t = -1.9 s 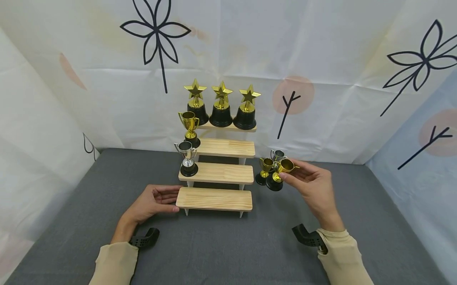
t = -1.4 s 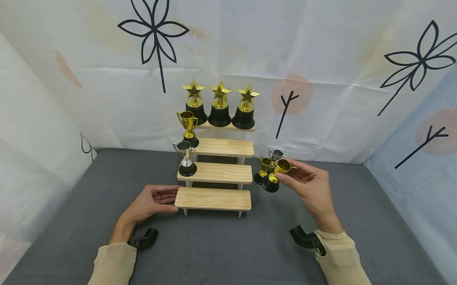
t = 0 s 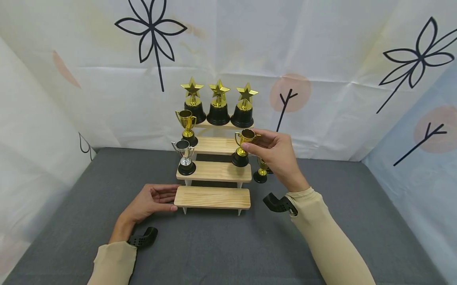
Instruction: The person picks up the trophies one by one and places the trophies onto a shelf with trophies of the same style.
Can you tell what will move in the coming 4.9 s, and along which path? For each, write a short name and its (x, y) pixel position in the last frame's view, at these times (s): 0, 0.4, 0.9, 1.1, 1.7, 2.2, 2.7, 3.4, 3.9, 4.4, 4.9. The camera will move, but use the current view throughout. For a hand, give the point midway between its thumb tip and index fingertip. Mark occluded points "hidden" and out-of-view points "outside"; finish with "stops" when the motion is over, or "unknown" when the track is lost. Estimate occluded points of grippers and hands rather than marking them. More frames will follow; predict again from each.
small gold cup trophy: (243, 148) (234, 139) (229, 136) (227, 135) (220, 134) (217, 133) stops
right hand: (243, 139) (235, 130) (228, 126) (226, 125) (217, 124) (214, 123) (214, 121) (213, 121) (215, 122) (224, 124) (236, 130)

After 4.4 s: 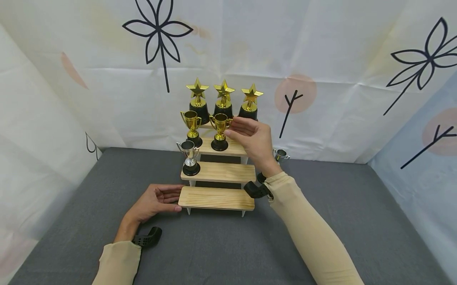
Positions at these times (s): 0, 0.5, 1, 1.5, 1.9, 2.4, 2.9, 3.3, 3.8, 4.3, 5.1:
small gold cup trophy: (262, 177) (262, 177) (262, 177) (262, 177) (262, 177) (262, 177) (262, 177) (262, 177) (268, 170) stops
right hand: (229, 125) (241, 131) (256, 142) (267, 152) (272, 152) (273, 155) (270, 157) (269, 159) stops

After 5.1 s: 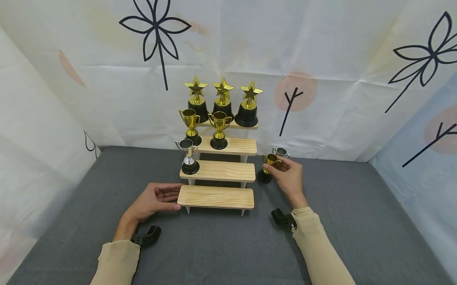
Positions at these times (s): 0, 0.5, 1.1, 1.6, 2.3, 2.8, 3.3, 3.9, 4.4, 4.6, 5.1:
small gold cup trophy: (268, 168) (274, 162) (277, 159) (279, 158) (284, 156) (288, 156) (294, 154) (293, 155) (291, 156) (289, 156) (280, 147)
right hand: (268, 161) (273, 156) (277, 152) (279, 152) (285, 152) (290, 151) (297, 150) (296, 149) (294, 148) (291, 148) (280, 138)

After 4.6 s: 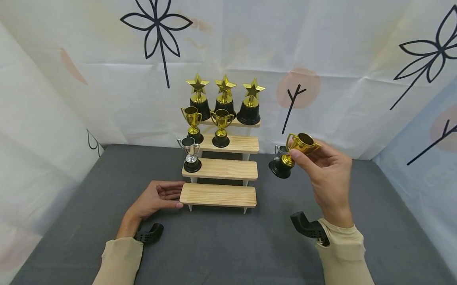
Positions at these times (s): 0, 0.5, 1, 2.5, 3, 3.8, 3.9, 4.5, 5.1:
small gold cup trophy: (292, 154) (283, 145) (266, 134) (250, 129) stops
right hand: (294, 146) (283, 137) (265, 127) (247, 121) (246, 123) (246, 126) (246, 125) (256, 126) (269, 139)

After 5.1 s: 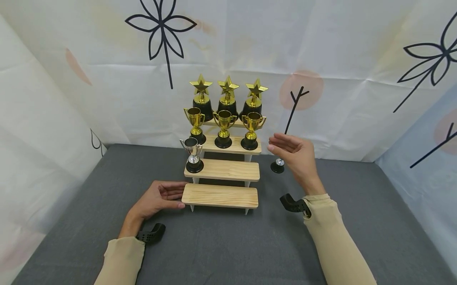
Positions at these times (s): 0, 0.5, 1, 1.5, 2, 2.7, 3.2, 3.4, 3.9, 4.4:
small silver cup trophy: (279, 162) (279, 162) (279, 162) (279, 162) (279, 162) (280, 159) (280, 161) (281, 159) (283, 154) (282, 153)
right hand: (271, 141) (284, 147) (296, 147) (291, 151) (287, 153) (284, 153) (284, 153) (285, 151) (287, 145) (287, 144)

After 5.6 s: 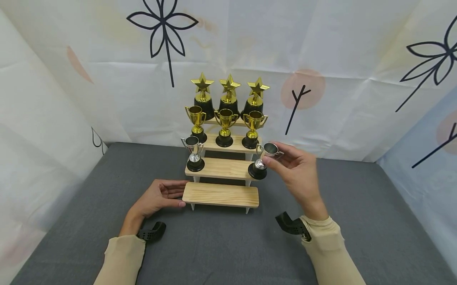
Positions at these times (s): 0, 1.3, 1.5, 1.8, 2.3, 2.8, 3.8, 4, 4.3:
small silver cup trophy: (263, 161) (237, 158) (231, 157) (226, 156) (223, 155) stops
right hand: (267, 152) (236, 148) (230, 148) (225, 146) (221, 146) (219, 146) (222, 146) (224, 146) (229, 148)

